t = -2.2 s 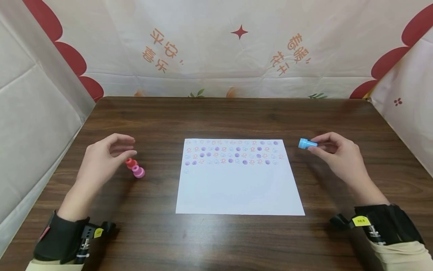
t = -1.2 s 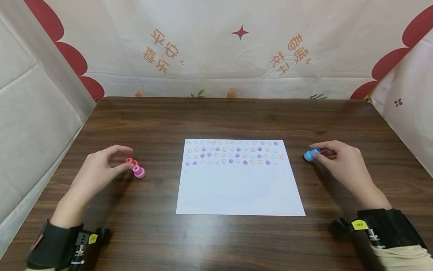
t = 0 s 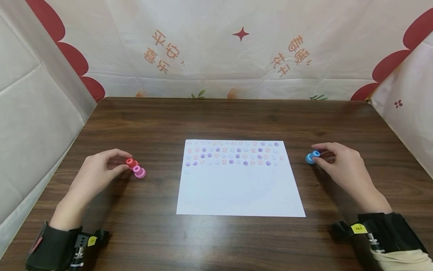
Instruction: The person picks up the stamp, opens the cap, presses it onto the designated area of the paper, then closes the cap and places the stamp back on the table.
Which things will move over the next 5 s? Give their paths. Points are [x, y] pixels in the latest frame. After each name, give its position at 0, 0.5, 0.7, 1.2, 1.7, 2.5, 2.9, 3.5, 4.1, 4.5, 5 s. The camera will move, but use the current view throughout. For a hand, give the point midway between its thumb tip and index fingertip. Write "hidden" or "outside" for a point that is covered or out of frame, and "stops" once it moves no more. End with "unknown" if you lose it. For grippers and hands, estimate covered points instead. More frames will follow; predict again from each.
red stamp: [131, 163] [130, 163] [130, 163] [127, 160] [129, 151] [160, 142] [176, 142] [196, 143] [210, 151] [214, 153] [216, 156]
red stamp cap: [135, 164] [134, 165] [134, 165] [134, 161] [136, 151] [167, 142] [183, 142] [203, 143] [217, 151] [221, 154] [223, 157]
left hand: [136, 162] [137, 163] [136, 164] [132, 160] [133, 152] [162, 145] [178, 144] [198, 145] [212, 151] [216, 155] [219, 157]
right hand: [321, 154] [321, 152] [321, 152] [321, 150] [319, 147] [298, 143] [287, 142] [270, 140] [244, 147] [234, 153] [228, 158]

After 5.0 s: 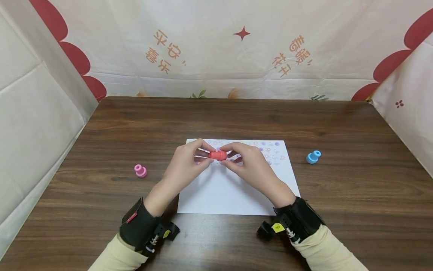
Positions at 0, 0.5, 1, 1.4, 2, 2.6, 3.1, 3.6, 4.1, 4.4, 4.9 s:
red stamp: [217, 155] [218, 157] [191, 148] [184, 147] [192, 152] [196, 161] [197, 165] stops
red stamp cap: [224, 156] [225, 158] [248, 151] [257, 152] stops
left hand: [219, 156] [220, 157] [196, 149] [187, 148] [194, 151] [202, 161] [204, 165] stops
right hand: [228, 157] [229, 160] [252, 153] [263, 154] stops

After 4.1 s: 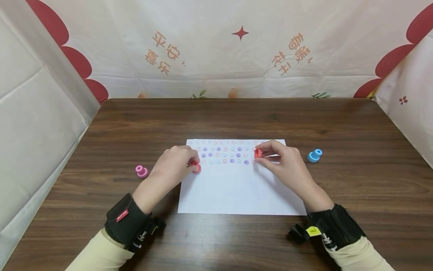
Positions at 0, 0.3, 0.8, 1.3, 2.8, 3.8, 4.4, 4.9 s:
red stamp: [196, 166] [196, 166] [196, 167] [196, 167] [199, 156] [222, 155] [226, 156] [228, 159]
red stamp cap: [258, 154] [257, 154] [257, 155] [257, 155] [258, 150] [242, 154] [237, 156] [235, 159]
left hand: [204, 168] [204, 168] [204, 168] [204, 168] [206, 158] [225, 155] [231, 157] [231, 159]
right hand: [264, 157] [264, 157] [263, 157] [263, 158] [264, 154] [247, 157] [241, 159] [239, 161]

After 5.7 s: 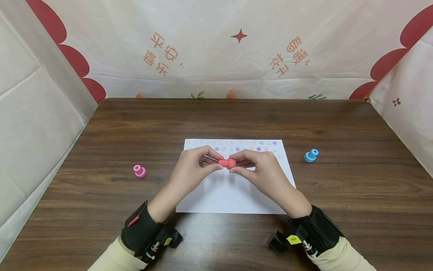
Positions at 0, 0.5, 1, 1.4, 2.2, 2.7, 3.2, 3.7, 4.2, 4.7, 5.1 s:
red stamp: [226, 163] [227, 164] [228, 164] [238, 156] [285, 143] [316, 141] [331, 148] [326, 159] [324, 161] stops
red stamp cap: [233, 163] [234, 164] [236, 164] [246, 158] [289, 145] [318, 144] [325, 150] [321, 161] stops
left hand: [229, 164] [231, 165] [232, 165] [220, 161] [170, 153] [160, 166] [156, 169] [154, 170] [153, 172] stops
right hand: [236, 166] [234, 167] [234, 166] [244, 159] [290, 142] [321, 140] [338, 147] [334, 159] [332, 162] [332, 161] [336, 157]

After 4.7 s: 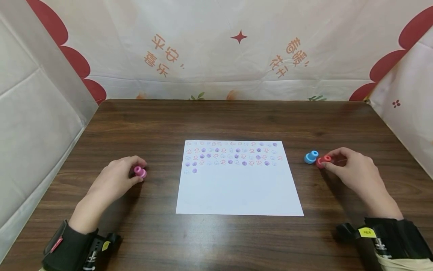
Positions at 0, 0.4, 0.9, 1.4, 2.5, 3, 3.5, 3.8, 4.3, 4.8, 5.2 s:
pink stamp: [140, 172] [140, 171] [143, 165] [162, 156] [199, 166] [207, 172] [211, 173] [210, 173] [183, 161] [189, 158] [196, 158]
pink stamp cap: [143, 175] [143, 174] [148, 167] [169, 157] [206, 167] [214, 172] [217, 174] [217, 173] [250, 159] [255, 161] [256, 162]
left hand: [152, 172] [151, 172] [154, 167] [173, 158] [209, 169] [217, 175] [219, 177] [218, 176] [191, 164] [197, 161] [204, 162]
right hand: [333, 161] [336, 157] [339, 146] [313, 141] [253, 161] [230, 171] [220, 177] [222, 176] [255, 163] [259, 163] [260, 165]

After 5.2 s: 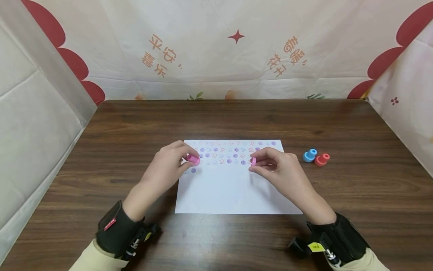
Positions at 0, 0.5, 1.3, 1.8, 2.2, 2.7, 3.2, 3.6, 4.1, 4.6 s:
pink stamp: [194, 160] [199, 166] [202, 167] [201, 167] [198, 164] [207, 163] [217, 168] [221, 169] [235, 163] [269, 145]
pink stamp cap: [254, 162] [253, 163] [251, 163] [246, 166] [244, 167] [232, 166] [227, 168] [229, 169] [243, 164] [275, 148]
left hand: [203, 162] [208, 164] [206, 168] [207, 168] [207, 167] [216, 165] [226, 169] [230, 171] [229, 166] [219, 163]
right hand: [258, 164] [258, 165] [256, 166] [251, 169] [249, 170] [235, 169] [230, 171] [231, 172] [240, 166] [271, 148]

